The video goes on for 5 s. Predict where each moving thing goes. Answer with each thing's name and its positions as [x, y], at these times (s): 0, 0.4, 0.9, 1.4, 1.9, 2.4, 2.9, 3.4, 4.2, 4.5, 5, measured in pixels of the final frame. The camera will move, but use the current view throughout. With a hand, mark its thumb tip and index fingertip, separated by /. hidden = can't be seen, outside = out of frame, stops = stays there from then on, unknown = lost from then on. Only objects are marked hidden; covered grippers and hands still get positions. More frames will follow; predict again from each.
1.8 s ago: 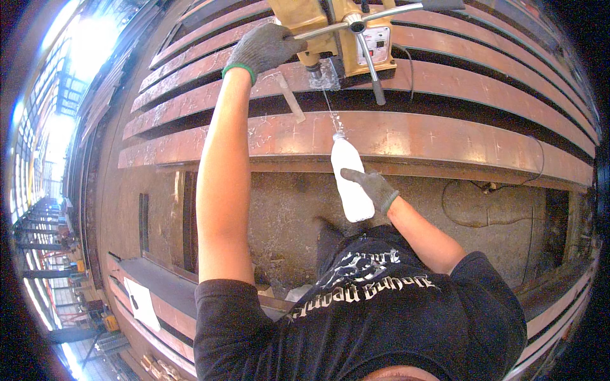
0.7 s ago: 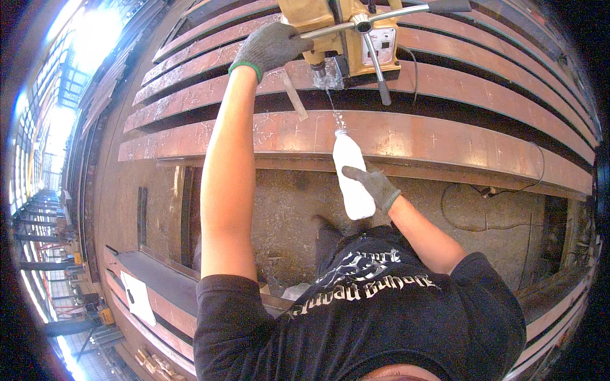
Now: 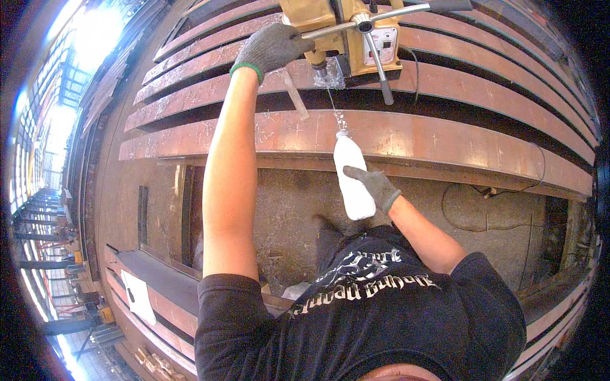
white plastic coolant bottle: [353, 176] [354, 174] [353, 176] [352, 176] [351, 172] [355, 165] [355, 163] [356, 163] [351, 165] stops
left hand: [316, 41]/[296, 45] [316, 48]/[300, 49] [316, 49]/[299, 47] [314, 50]/[296, 50] [315, 51]/[296, 47] [323, 56]/[303, 58] [326, 55]/[306, 51] [326, 56]/[308, 52] [326, 54]/[301, 58] stops
right hand: [345, 170]/[347, 180] [344, 169]/[345, 173] [344, 169]/[345, 180] [343, 169]/[344, 181] [345, 166]/[343, 170] [351, 152]/[345, 157] [352, 151]/[345, 154] [353, 147]/[346, 155] [346, 156]/[344, 163] stops

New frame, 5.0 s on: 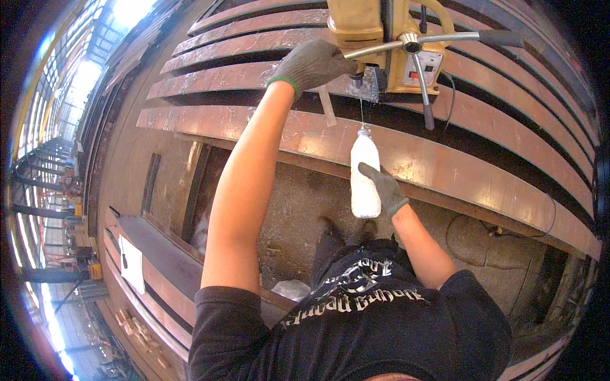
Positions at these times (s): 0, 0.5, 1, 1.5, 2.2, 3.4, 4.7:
white plastic coolant bottle: [365, 174] [366, 175] [366, 174] [365, 176] [366, 175] [371, 176] [507, 188]
three-spoke feed handle of yellow magnetic drill: [411, 44] [412, 43] [412, 44] [411, 43] [410, 42] [411, 44] [432, 84]
left hand: [359, 67]/[334, 68] [357, 67]/[333, 66] [362, 70]/[339, 67] [362, 70]/[342, 69] [355, 68]/[337, 67] [362, 85]/[350, 83] [541, 53]/[528, 42]
right hand: [361, 165]/[358, 168] [361, 166]/[359, 166] [362, 166]/[360, 165] [365, 166]/[360, 169] [361, 166]/[360, 165] [368, 170]/[369, 163] [481, 183]/[494, 192]

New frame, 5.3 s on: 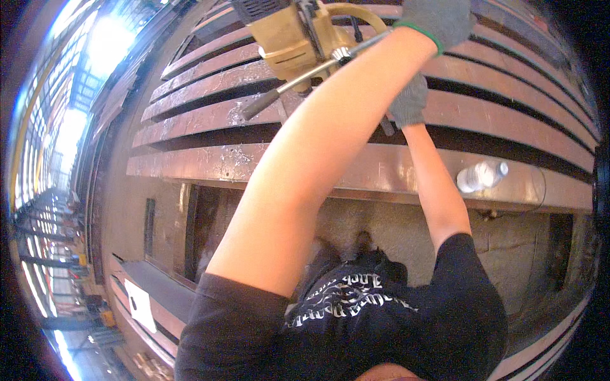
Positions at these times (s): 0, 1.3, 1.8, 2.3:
three-spoke feed handle of yellow magnetic drill: [341, 56] [371, 50] [355, 50] [363, 51]
flat metal strip: [281, 109] [274, 102] [304, 117] [265, 113]
left hand: [465, 10]/[455, 10] [286, 118]/[283, 123] [306, 129]/[305, 129] [264, 125]/[263, 127]
right hand: [368, 74]/[383, 61] [393, 107]/[402, 99] stops

